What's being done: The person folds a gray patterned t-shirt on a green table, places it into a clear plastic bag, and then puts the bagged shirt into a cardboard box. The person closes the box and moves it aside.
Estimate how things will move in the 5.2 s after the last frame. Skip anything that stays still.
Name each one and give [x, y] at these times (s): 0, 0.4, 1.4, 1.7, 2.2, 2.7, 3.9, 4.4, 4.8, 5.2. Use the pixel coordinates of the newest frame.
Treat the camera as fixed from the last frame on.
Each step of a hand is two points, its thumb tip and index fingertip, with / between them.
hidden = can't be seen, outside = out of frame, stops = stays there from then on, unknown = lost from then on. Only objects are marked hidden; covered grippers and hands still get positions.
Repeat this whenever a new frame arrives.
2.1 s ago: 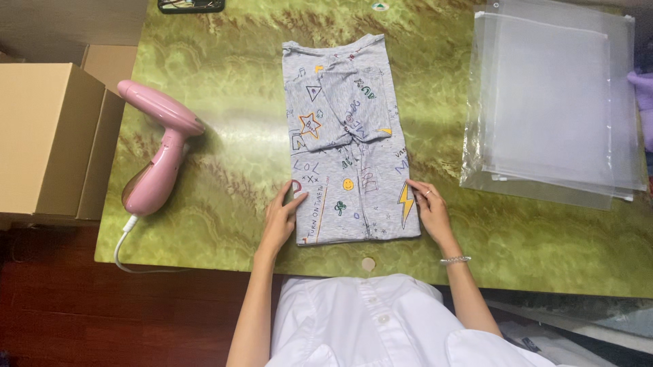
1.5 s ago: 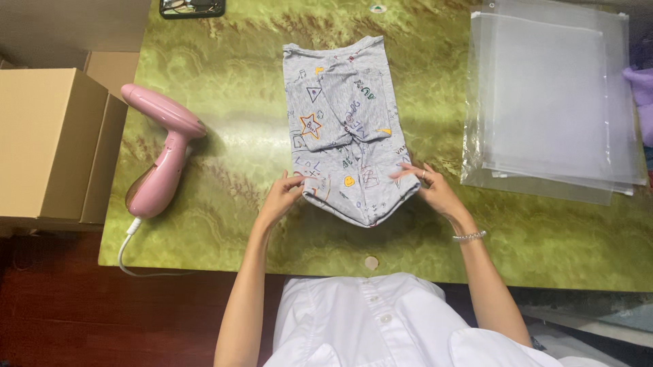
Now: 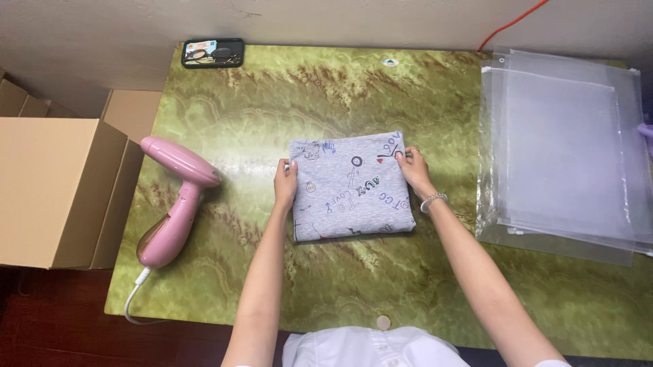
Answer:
gray patterned t-shirt: [351, 187] [351, 185] [351, 187] [350, 183] [347, 184] [349, 185] [352, 189] [353, 189] [352, 191] [318, 152]
left hand: [293, 164]/[294, 165] [287, 162]/[285, 161] [312, 161]/[297, 145] [343, 186]/[333, 168] [319, 214]/[316, 197] [290, 227]/[288, 222] [313, 215]/[311, 208] [305, 226]/[299, 208] [283, 218]/[279, 205] [214, 191]/[222, 185]
right hand: [397, 154]/[400, 151] [398, 156]/[406, 148] [387, 163]/[400, 145] [351, 194]/[354, 174] [391, 213]/[395, 194] [415, 225]/[415, 218] [414, 217]/[414, 215] [396, 222]/[401, 201] [352, 236]/[355, 211] [311, 192]/[314, 170]

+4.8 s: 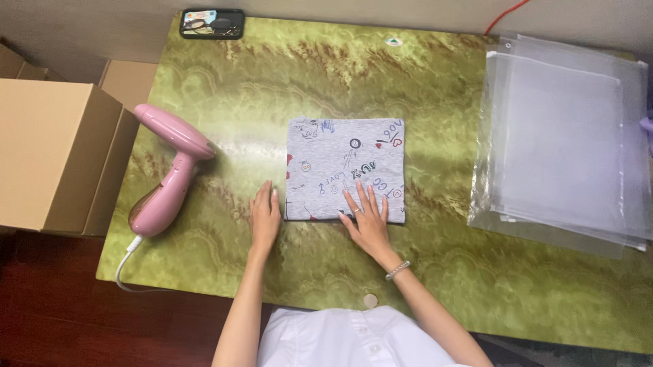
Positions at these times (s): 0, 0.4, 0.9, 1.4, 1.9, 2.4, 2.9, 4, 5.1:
gray patterned t-shirt: [345, 170] [313, 130] [274, 97] stops
clear plastic zip bag: [549, 153] [549, 153] [549, 153] [549, 153] [549, 153] [549, 153] [549, 153] [565, 169] [512, 189]
left hand: [274, 193]/[271, 181] [204, 161]/[213, 156] [97, 137]/[113, 133] [139, 95]/[155, 95] [318, 134]/[324, 133] [414, 185]/[411, 194] [483, 157]/[479, 167] [531, 207]/[523, 209] [481, 218]/[446, 217]
right hand: [342, 214]/[346, 189] [303, 169]/[307, 147] [261, 133]/[265, 114] [349, 162]/[346, 155] [594, 325]/[573, 321] outside/[640, 361] [645, 260]/[631, 270] [639, 225]/[617, 218] [634, 236]/[618, 225]

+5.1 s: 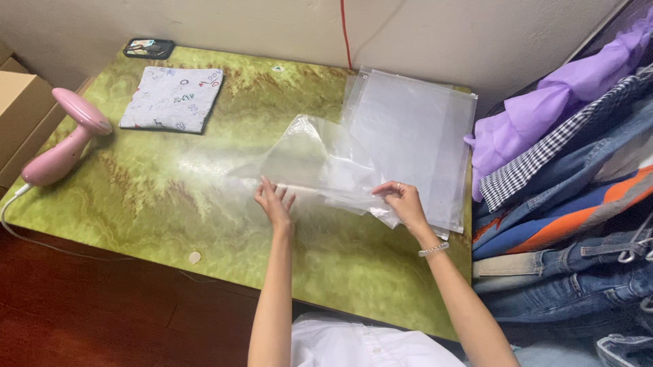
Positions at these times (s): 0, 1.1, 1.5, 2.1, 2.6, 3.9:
clear plastic zip bag: [316, 168] [319, 157] [305, 156] [296, 157] [288, 168] [302, 146]
left hand: [262, 176]/[262, 187] [261, 150]/[258, 139] [247, 140]/[250, 138] [243, 134]/[243, 139] [215, 127]/[213, 130] [228, 130]/[235, 132]
right hand: [387, 203]/[372, 191] [245, 167]/[247, 143] [247, 144]/[247, 143] [250, 136]/[249, 141] [347, 156]/[343, 156] [287, 149]/[287, 151]

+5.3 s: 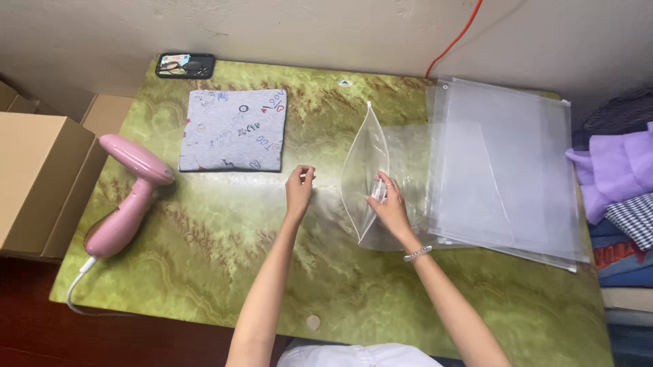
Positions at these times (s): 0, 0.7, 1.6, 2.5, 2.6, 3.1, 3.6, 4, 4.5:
gray patterned t-shirt: [235, 131] [222, 119] [231, 157] [251, 169] [254, 171] [253, 173] [255, 178] [256, 184] [242, 181]
clear plastic zip bag: [423, 183] [396, 174] [388, 174] [390, 187] [390, 189] [391, 197] [389, 198] [385, 199] [384, 199]
left hand: [311, 170]/[314, 170] [240, 144]/[240, 133] [285, 185]/[267, 167] [259, 201]/[240, 191] [258, 208]/[236, 204] [288, 204]/[287, 207] [298, 210]/[295, 215] [301, 214]/[301, 218] [299, 174]/[299, 174]
right hand: [368, 201]/[379, 172] [319, 196]/[328, 168] [313, 192]/[308, 175] [304, 219]/[312, 204] [303, 224]/[311, 217] [302, 224]/[307, 228] [304, 221]/[311, 227] [296, 218]/[304, 224] [293, 214]/[301, 211]

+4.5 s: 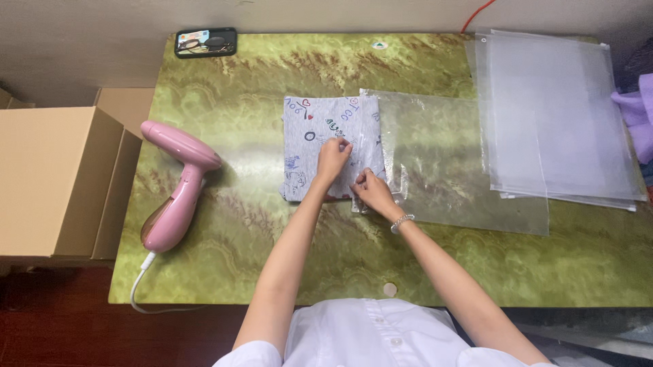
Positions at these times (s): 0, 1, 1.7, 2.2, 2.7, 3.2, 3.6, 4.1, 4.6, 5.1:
gray patterned t-shirt: [333, 148] [320, 180] [349, 215] [378, 252] [378, 252] [378, 252] [378, 252] [369, 198] [367, 189] [371, 153]
clear plastic zip bag: [449, 160] [386, 109] [374, 113] [343, 128] [358, 150] [377, 176] [378, 172] [366, 126] [368, 119] [377, 110]
left hand: [351, 146]/[349, 147] [318, 156]/[316, 158] [288, 159]/[288, 155] [293, 208]/[288, 205] [298, 239]/[295, 236] [307, 265]/[305, 260] [318, 244]/[313, 240] [348, 196]/[347, 191] [386, 199]/[381, 182] [390, 163]/[389, 151]
right hand: [353, 187]/[359, 183] [372, 198]/[374, 189] [399, 204]/[397, 195] [422, 190]/[426, 187] [438, 229]/[437, 227] [455, 272]/[453, 270] [435, 258]/[436, 250] [422, 194]/[422, 194] stops

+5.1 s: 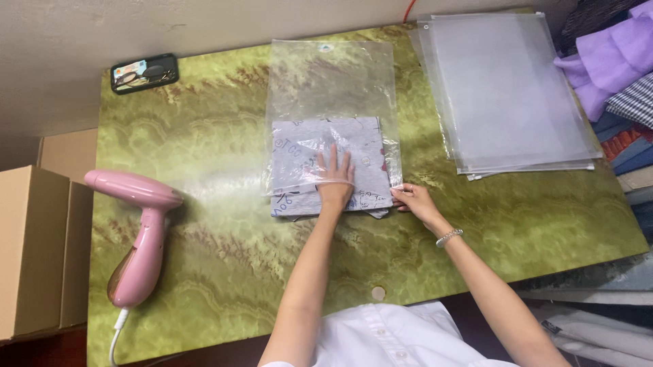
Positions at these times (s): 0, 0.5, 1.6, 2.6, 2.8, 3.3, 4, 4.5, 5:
gray patterned t-shirt: [330, 166] [332, 135] [340, 73] [335, 101] [335, 98] [331, 106] stops
clear plastic zip bag: [333, 117] [336, 115] [338, 114] [335, 145] [335, 140] [334, 143] [331, 146] [343, 144] [341, 147]
left hand: [356, 167]/[353, 155] [352, 140]/[349, 131] [353, 120]/[348, 106] [350, 151]/[344, 138] [349, 158]/[344, 142] [313, 203]/[311, 203] [255, 221]/[253, 221] [284, 230]/[290, 240] [284, 230]/[287, 242]
right hand: [392, 191]/[392, 190] [398, 179]/[396, 182] [396, 148]/[394, 157] [400, 176]/[398, 176] [420, 179]/[398, 180] [319, 231]/[314, 220] [308, 221]/[305, 226] [283, 237]/[286, 250] [288, 235]/[285, 245]

